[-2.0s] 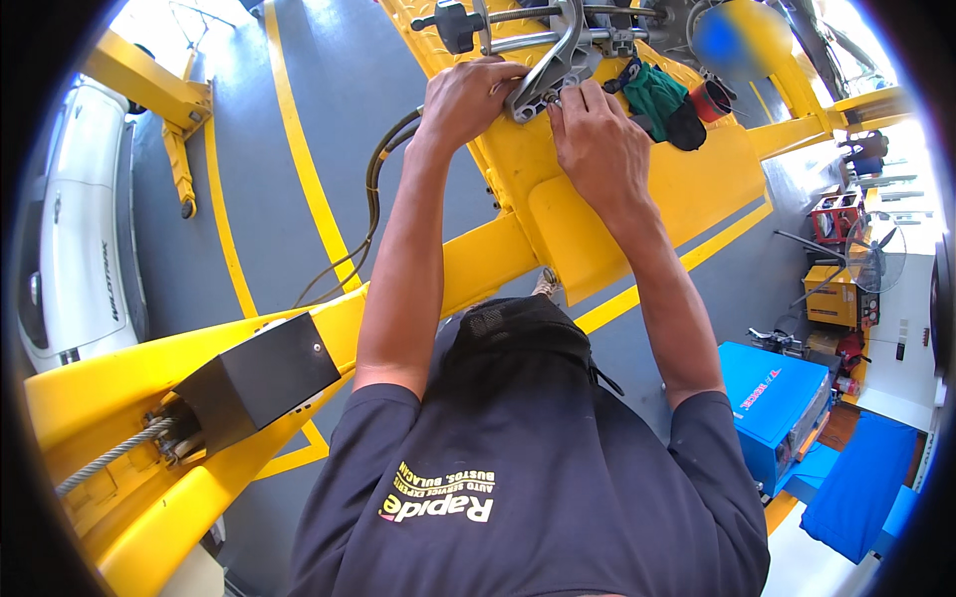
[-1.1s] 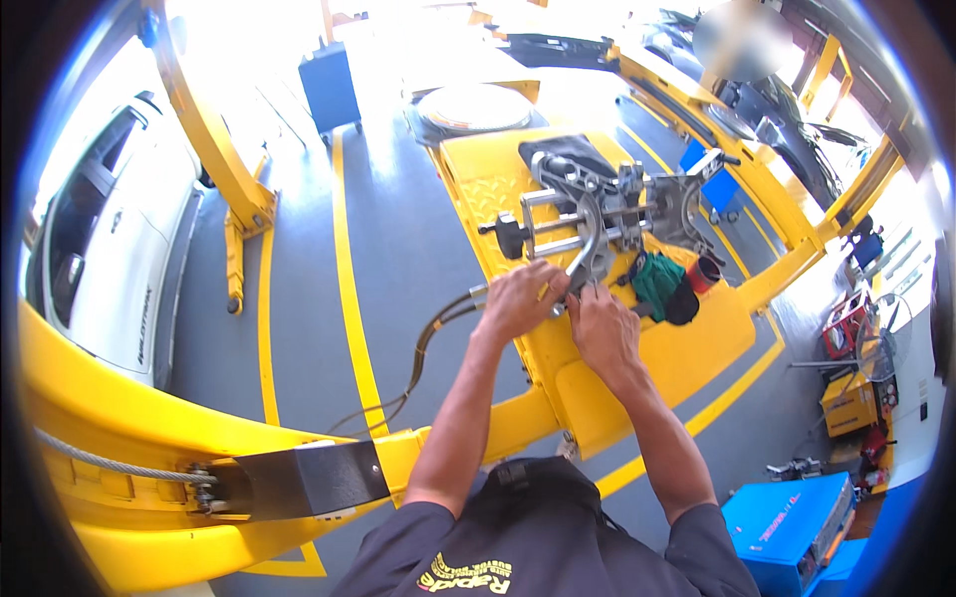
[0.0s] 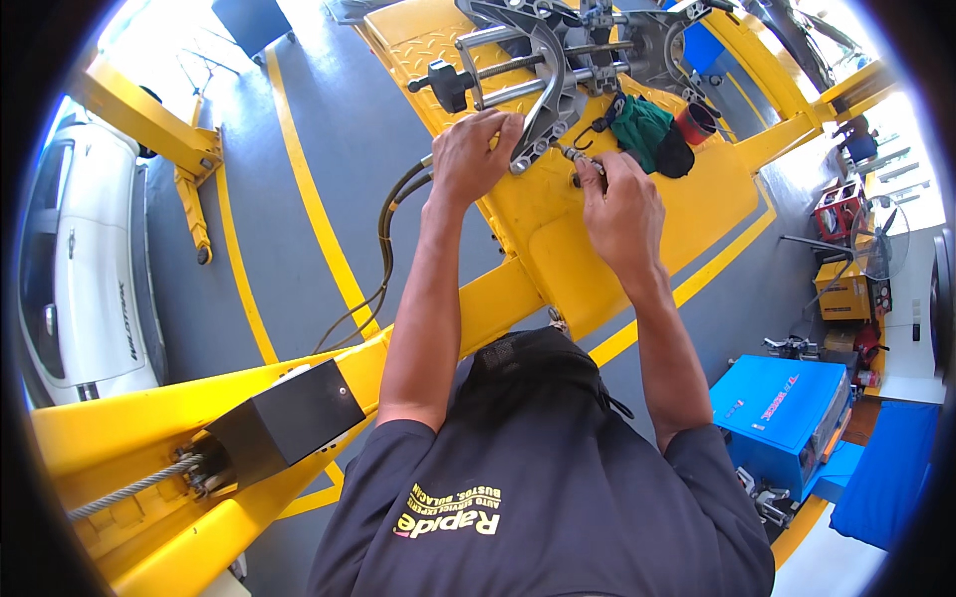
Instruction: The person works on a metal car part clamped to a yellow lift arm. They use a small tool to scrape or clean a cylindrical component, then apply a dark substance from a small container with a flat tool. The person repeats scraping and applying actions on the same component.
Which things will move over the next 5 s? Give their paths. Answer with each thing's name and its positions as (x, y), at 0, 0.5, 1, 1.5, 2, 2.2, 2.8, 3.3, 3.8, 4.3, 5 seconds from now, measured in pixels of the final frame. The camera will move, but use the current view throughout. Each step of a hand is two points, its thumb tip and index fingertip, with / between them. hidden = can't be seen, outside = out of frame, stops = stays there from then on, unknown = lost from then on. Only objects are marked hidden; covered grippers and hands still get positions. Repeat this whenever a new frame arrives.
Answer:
metal clamp pin with black sleeve: (583, 160) (557, 173) (530, 171) (526, 168) (529, 167) (532, 169) (527, 160) (527, 159) (529, 161) (535, 159) (581, 165)
left hand: (521, 119)/(515, 127) (516, 119)/(508, 126) (516, 120)/(504, 131) (518, 118)/(504, 131) (530, 118)/(511, 133) (543, 128)/(514, 138) (539, 118)/(516, 136) stops
right hand: (585, 162)/(597, 174) (554, 176)/(569, 178) (531, 181)/(543, 177) (538, 189)/(540, 177) (524, 175)/(543, 178) (531, 182)/(550, 181) (536, 177)/(544, 173) (538, 179)/(541, 179) (534, 170)/(546, 184) (535, 175)/(548, 180) (582, 175)/(602, 187)

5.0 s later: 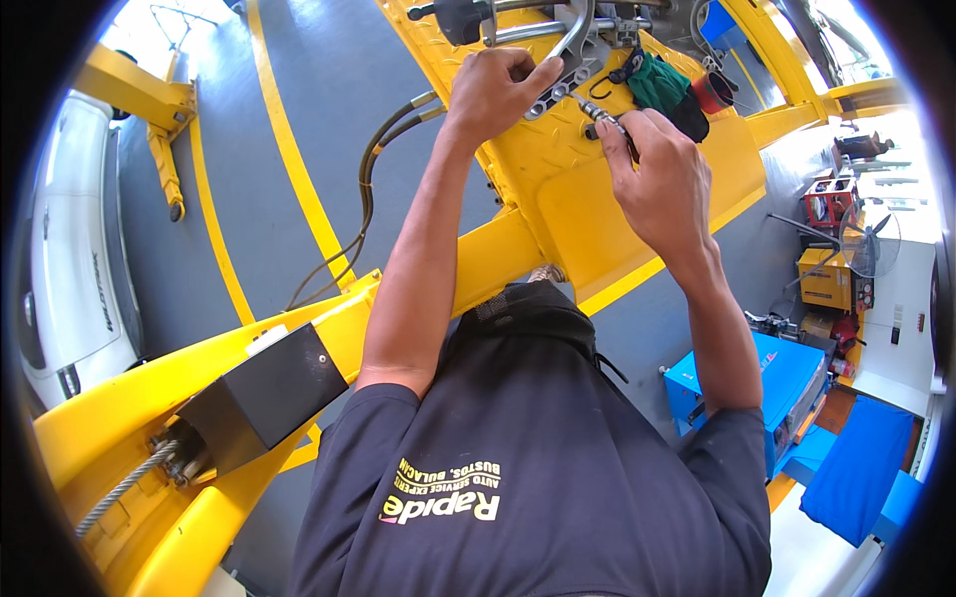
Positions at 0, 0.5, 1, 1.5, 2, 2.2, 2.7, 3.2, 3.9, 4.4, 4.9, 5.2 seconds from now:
metal clamp pin with black sleeve: (600, 116) (571, 102) (559, 95) (560, 97) (566, 101) (561, 101) (609, 100) (590, 88) (608, 108) (566, 104) stops
left hand: (556, 66)/(531, 83) (560, 69)/(529, 88) (557, 70)/(529, 87) (558, 71)/(531, 85) (561, 75)/(534, 85) (558, 73)/(533, 88) (559, 73)/(531, 88) (557, 75)/(531, 87) (559, 73)/(531, 88) (540, 58)/(535, 63) (538, 58)/(532, 71) (540, 58)/(527, 78)
right hand: (603, 128)/(620, 144) (574, 114)/(591, 120) (562, 101)/(576, 116) (564, 108)/(579, 120) (563, 115)/(582, 114) (562, 114)/(583, 124) (611, 106)/(630, 129) (582, 93)/(606, 100) (608, 117)/(628, 131) (561, 111)/(583, 119) (558, 101)/(576, 106) (613, 108)/(615, 81)

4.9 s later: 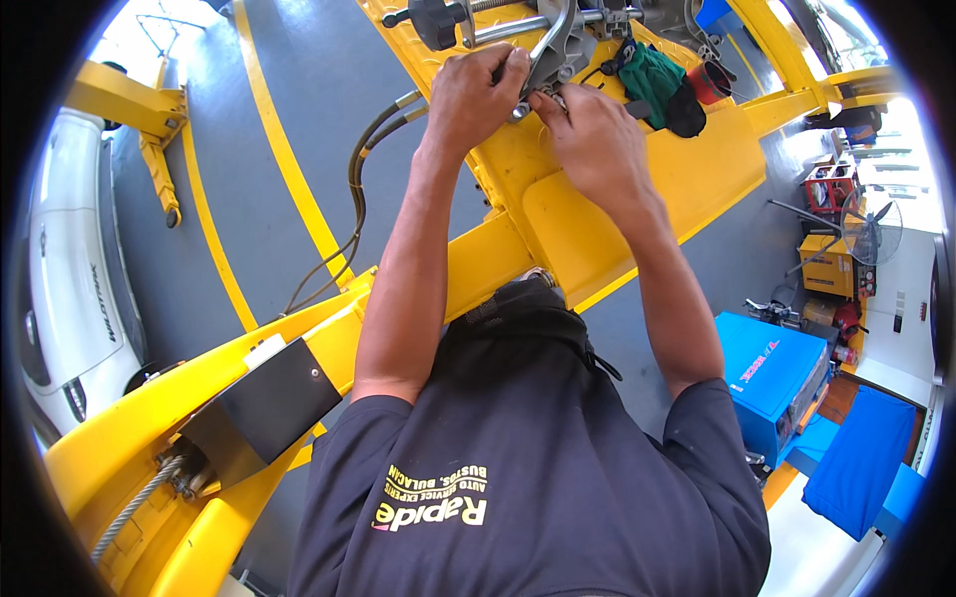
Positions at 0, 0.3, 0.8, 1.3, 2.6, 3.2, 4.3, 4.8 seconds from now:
metal clamp pin with black sleeve: (553, 96) (557, 101) (571, 114) (557, 103) (571, 105) (584, 101) (580, 103) (577, 111)
left hand: (523, 54)/(518, 67) (526, 54)/(514, 75) (529, 54)/(518, 72) (534, 56)/(519, 72) (534, 51)/(514, 65) (552, 71)/(544, 45) (547, 72)/(545, 76) (521, 35)/(532, 47)
right hand: (545, 99)/(566, 102) (604, 106)/(606, 76) (555, 115)/(567, 97) (542, 104)/(563, 96) (575, 110)/(590, 125) (592, 111)/(577, 125) (565, 109)/(580, 92) (585, 119)/(582, 117)

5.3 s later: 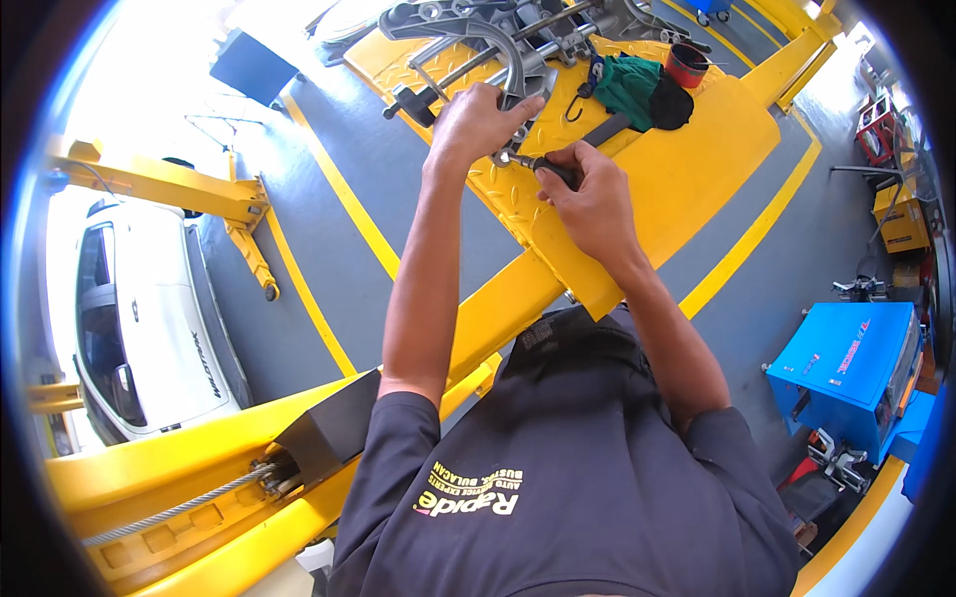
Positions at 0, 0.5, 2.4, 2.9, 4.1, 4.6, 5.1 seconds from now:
metal clamp pin with black sleeve: (541, 166) (525, 165) (514, 160) (518, 161) stops
left hand: (546, 105)/(502, 122) (546, 100)/(502, 117) (547, 102)/(505, 122) (547, 101)/(511, 124) (428, 52)/(404, 29) (425, 47)/(404, 34) (431, 31)/(413, 26)
right hand: (542, 171)/(550, 161) (520, 166)/(534, 162) (516, 174)/(516, 156) (516, 177)/(522, 157) (412, 53)/(407, 36) (412, 52)/(403, 38) (408, 32)/(427, 23)

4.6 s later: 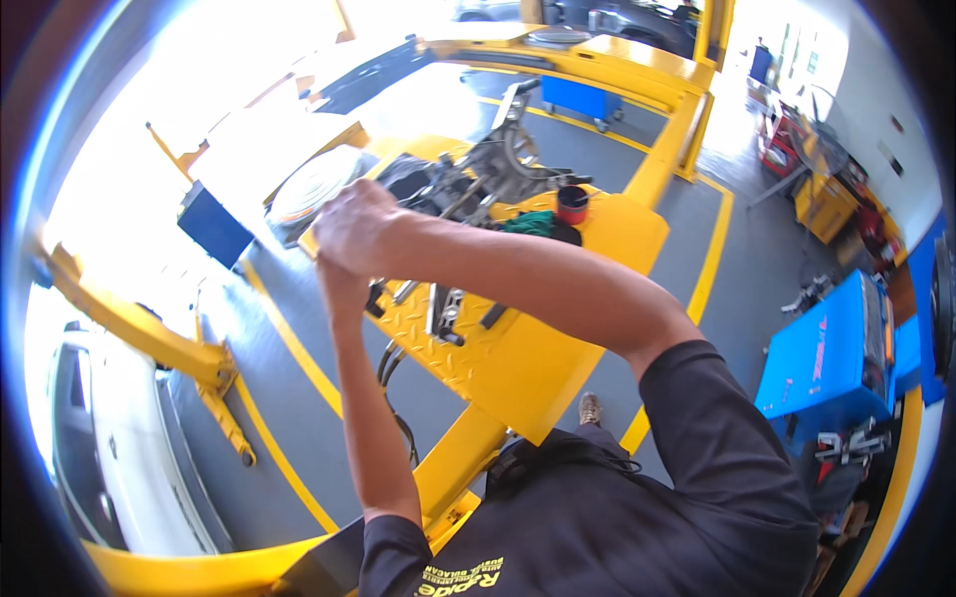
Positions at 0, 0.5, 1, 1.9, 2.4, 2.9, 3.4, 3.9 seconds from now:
metal clamp pin with black sleeve: hidden hidden (534, 247) (535, 204) (550, 223) (550, 206) stops
left hand: (366, 242)/(349, 230) (369, 232)/(355, 225) (499, 272)/(489, 265) (541, 213)/(529, 211) (554, 231)/(541, 230) (552, 213)/(538, 211) (558, 212)/(544, 208) (559, 212)/(546, 207)
right hand: (357, 255)/(349, 241) (353, 246)/(365, 237) (549, 243)/(522, 253) (597, 206)/(594, 185) (606, 186)/(603, 182) (618, 177)/(614, 176) (612, 203)/(610, 190) (609, 207)/(606, 195)

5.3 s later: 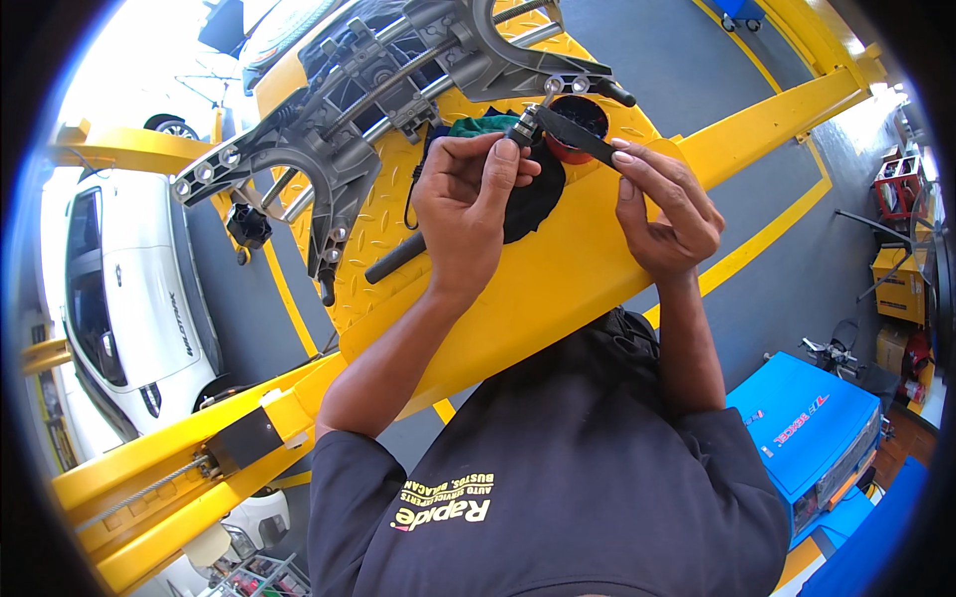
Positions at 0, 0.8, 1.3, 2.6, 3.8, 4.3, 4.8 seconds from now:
metal clamp pin with black sleeve: (524, 130) (529, 136) (530, 141) (536, 153) (538, 153) (539, 158) (545, 169)
left hand: (508, 144)/(504, 143) (504, 148)/(510, 149) (505, 150)/(510, 150) (496, 156)/(528, 156) (503, 159)/(523, 159) (503, 161)/(540, 169) (521, 173)/(563, 177)
right hand: (625, 172)/(621, 155) (622, 172)/(618, 157) (622, 173)/(618, 158) (633, 152)/(613, 145) stops

